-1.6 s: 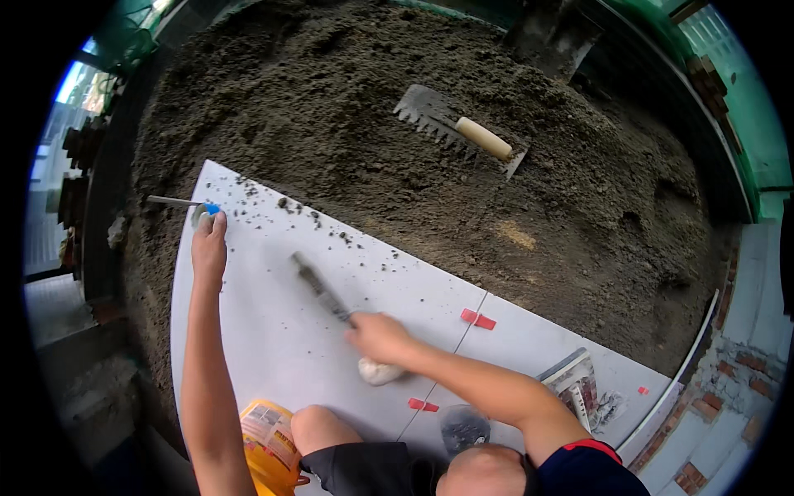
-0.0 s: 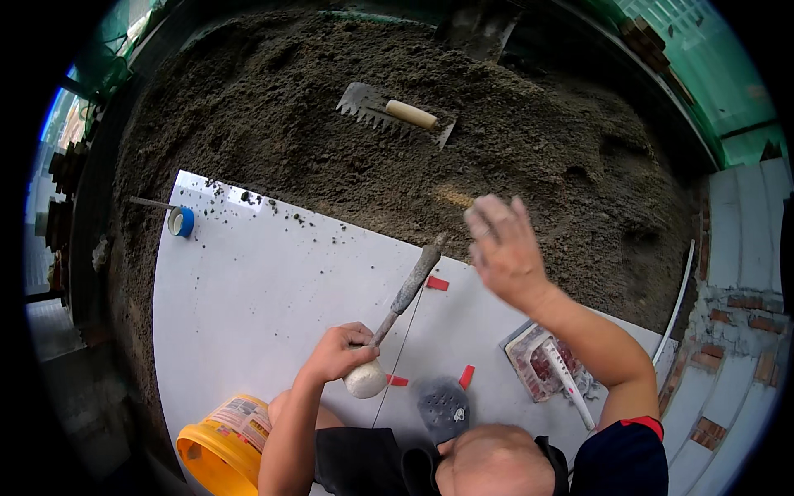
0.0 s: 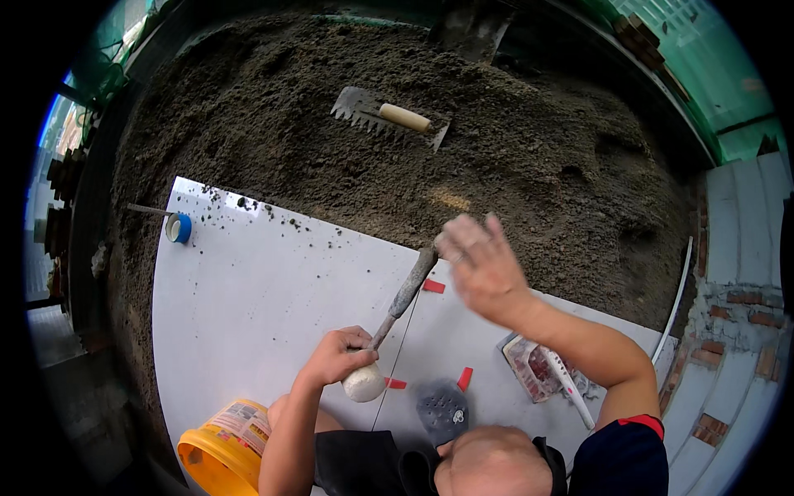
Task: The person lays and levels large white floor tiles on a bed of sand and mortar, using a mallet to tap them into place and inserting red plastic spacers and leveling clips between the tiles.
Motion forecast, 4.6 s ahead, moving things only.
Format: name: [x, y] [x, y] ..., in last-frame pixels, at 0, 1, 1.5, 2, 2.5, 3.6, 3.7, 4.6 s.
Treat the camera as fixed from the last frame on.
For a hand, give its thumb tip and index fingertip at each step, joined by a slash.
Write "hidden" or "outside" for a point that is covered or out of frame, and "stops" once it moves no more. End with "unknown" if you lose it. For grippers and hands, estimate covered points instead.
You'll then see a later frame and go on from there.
white rubber mallet: [385, 329] [473, 57] outside [384, 210] [350, 182] outside [273, 138] [237, 140]
left hand: [374, 358]/[373, 357] [268, 292]/[243, 289] [267, 298]/[239, 292] [274, 295]/[245, 291] [270, 295]/[245, 282] [256, 300]/[229, 306] [257, 297]/[229, 303] [264, 299]/[235, 304]
right hand: [459, 270]/[445, 241] [450, 100]/[445, 122] outside/[429, 19] [403, 210]/[426, 228] [357, 193]/[369, 217] outside [284, 143]/[297, 159] [252, 137]/[266, 150]

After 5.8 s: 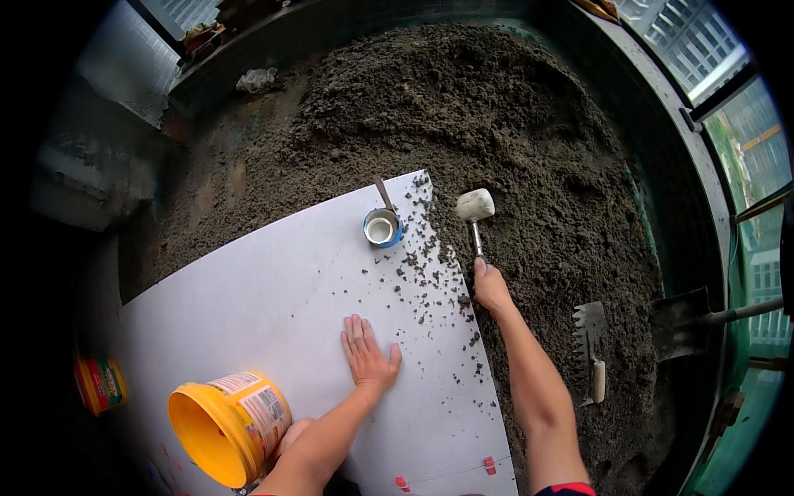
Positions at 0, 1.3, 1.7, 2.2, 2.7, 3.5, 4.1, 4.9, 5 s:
white rubber mallet: [476, 229] [654, 221] [591, 190] [496, 267] [585, 247] [482, 214] [466, 219] [523, 194] [624, 142]
right hand: [488, 245]/[486, 260] [626, 226]/[602, 232] [608, 227]/[591, 259] [511, 292]/[514, 318] [582, 272]/[560, 277] [496, 234]/[494, 262] [480, 239]/[477, 265] [546, 219]/[542, 250] [643, 190]/[621, 214]

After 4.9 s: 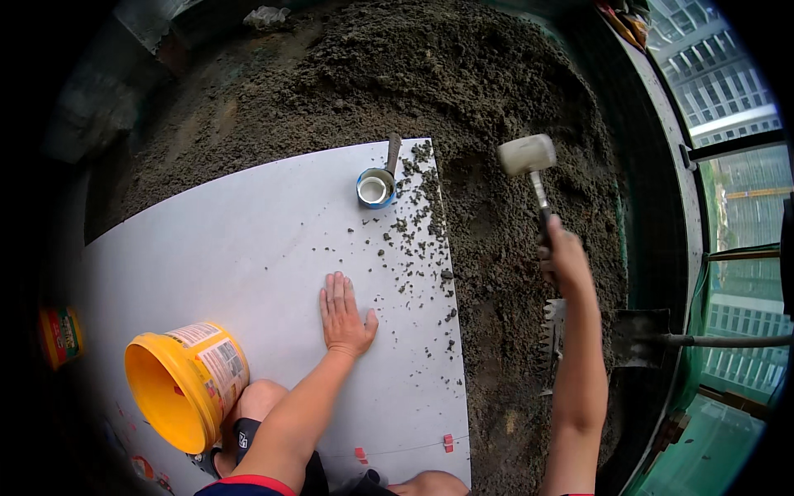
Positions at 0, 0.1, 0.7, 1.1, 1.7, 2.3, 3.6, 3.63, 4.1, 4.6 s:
white rubber mallet: [537, 186] [646, 167] [502, 213] [474, 389] [391, 458] [379, 467] [382, 463] [384, 464] [415, 484] [419, 479]
left hand: [370, 313]/[344, 279] [369, 314]/[343, 280] [374, 312]/[348, 279] [368, 308]/[343, 276] [512, 277]/[491, 236] [471, 310]/[456, 273] [461, 422]/[492, 386] [461, 419]/[491, 385] [417, 433]/[431, 395] unknown
right hand: [554, 215]/[543, 243] [652, 214]/[626, 229] [508, 246]/[501, 270] [463, 398]/[461, 411] [384, 470]/[384, 470] [376, 478]/[379, 481] [378, 471]/[387, 469] [380, 473]/[389, 471] [410, 488]/[417, 485] [414, 482]/[415, 480]

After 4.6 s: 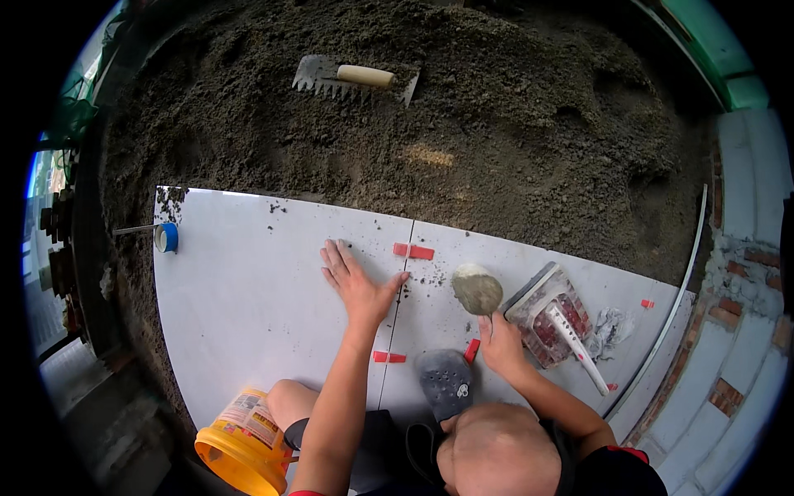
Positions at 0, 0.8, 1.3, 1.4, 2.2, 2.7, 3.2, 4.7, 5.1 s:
white rubber mallet: [485, 310] [495, 325] [506, 318] [525, 325] [502, 324] [498, 327] [511, 331] [447, 298] [368, 248]
dirty white rag: [610, 331] [610, 331] [610, 331] [610, 331] [610, 331] [610, 331] [610, 331] [610, 331] [634, 317]
right hand: [481, 318]/[486, 315] [490, 331]/[491, 322] [500, 329]/[495, 329] [505, 330]/[500, 323] [494, 330]/[496, 327] [493, 334]/[494, 334] [501, 335]/[502, 333] [531, 289]/[548, 258] [641, 311]/[651, 304]

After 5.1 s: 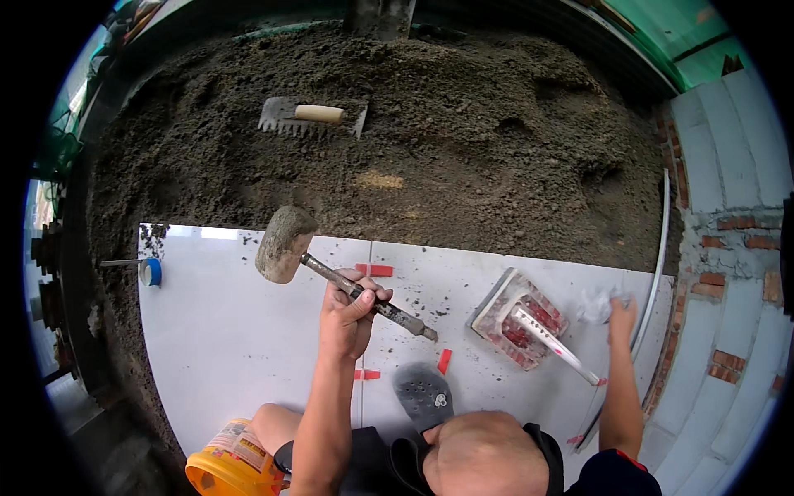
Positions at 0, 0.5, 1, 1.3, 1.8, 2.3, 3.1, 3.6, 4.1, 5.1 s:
white rubber mallet: [320, 269] [297, 263] [261, 267] [299, 277] [311, 300] [313, 311] [300, 308] [309, 306] [305, 314] [306, 299]
dirty white rag: [603, 305] [389, 313] [447, 344] [314, 197] [363, 204] [312, 235] [332, 219] [312, 250] [363, 286] [354, 256]
left hand: [371, 292]/[357, 275] [306, 268]/[335, 284] [265, 273]/[286, 295] [313, 288]/[319, 309] [324, 310]/[327, 333] [325, 323]/[319, 347] [284, 317]/[312, 356] [298, 307]/[325, 343] [309, 324]/[297, 330] [313, 313]/[306, 340]
right hand: [609, 298]/[620, 290] [381, 314]/[389, 296] [432, 302]/[435, 302] [323, 223]/[325, 187] [370, 184]/[369, 191] [296, 230]/[310, 232] [328, 205]/[331, 202] [290, 265]/[287, 233] [319, 247]/[308, 264] [316, 212]/[297, 233]

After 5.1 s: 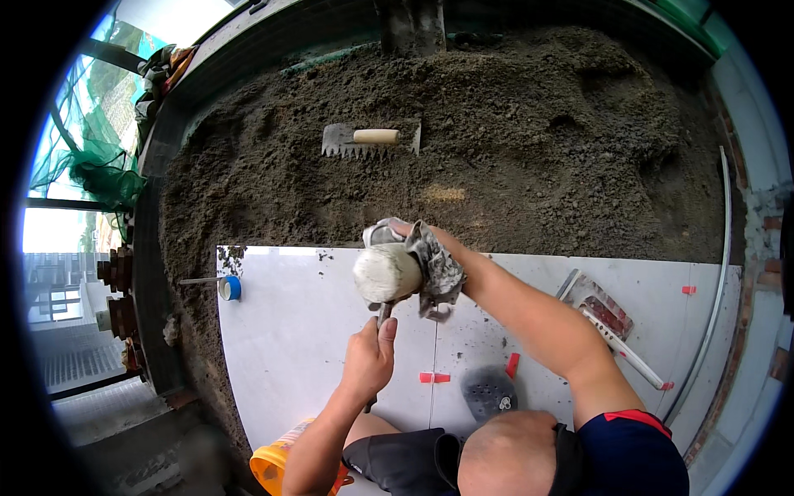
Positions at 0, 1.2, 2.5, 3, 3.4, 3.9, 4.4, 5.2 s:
white rubber mallet: [385, 305] [351, 335] [294, 375] stops
dirty white rag: [428, 265] [445, 256] [551, 409] [537, 336] [471, 367] [389, 341] [356, 279] [373, 313]
red plastic leveling wedge: [512, 365] [512, 365] [512, 365] [513, 337] [330, 365] [321, 353] [320, 368] [317, 361]
left hand: [391, 318]/[384, 343] [338, 342]/[357, 371] [416, 366]/[408, 361] [513, 346]/[504, 345] [343, 365]/[337, 369] [331, 351]/[328, 356] [321, 364]/[327, 367] [325, 359]/[326, 365]
right hand: [391, 226]/[375, 246] [445, 287]/[436, 249] [558, 427]/[537, 418] [547, 355]/[528, 340] [491, 373]/[463, 370] [408, 355]/[384, 346] [369, 302]/[353, 292] [396, 325]/[372, 322]

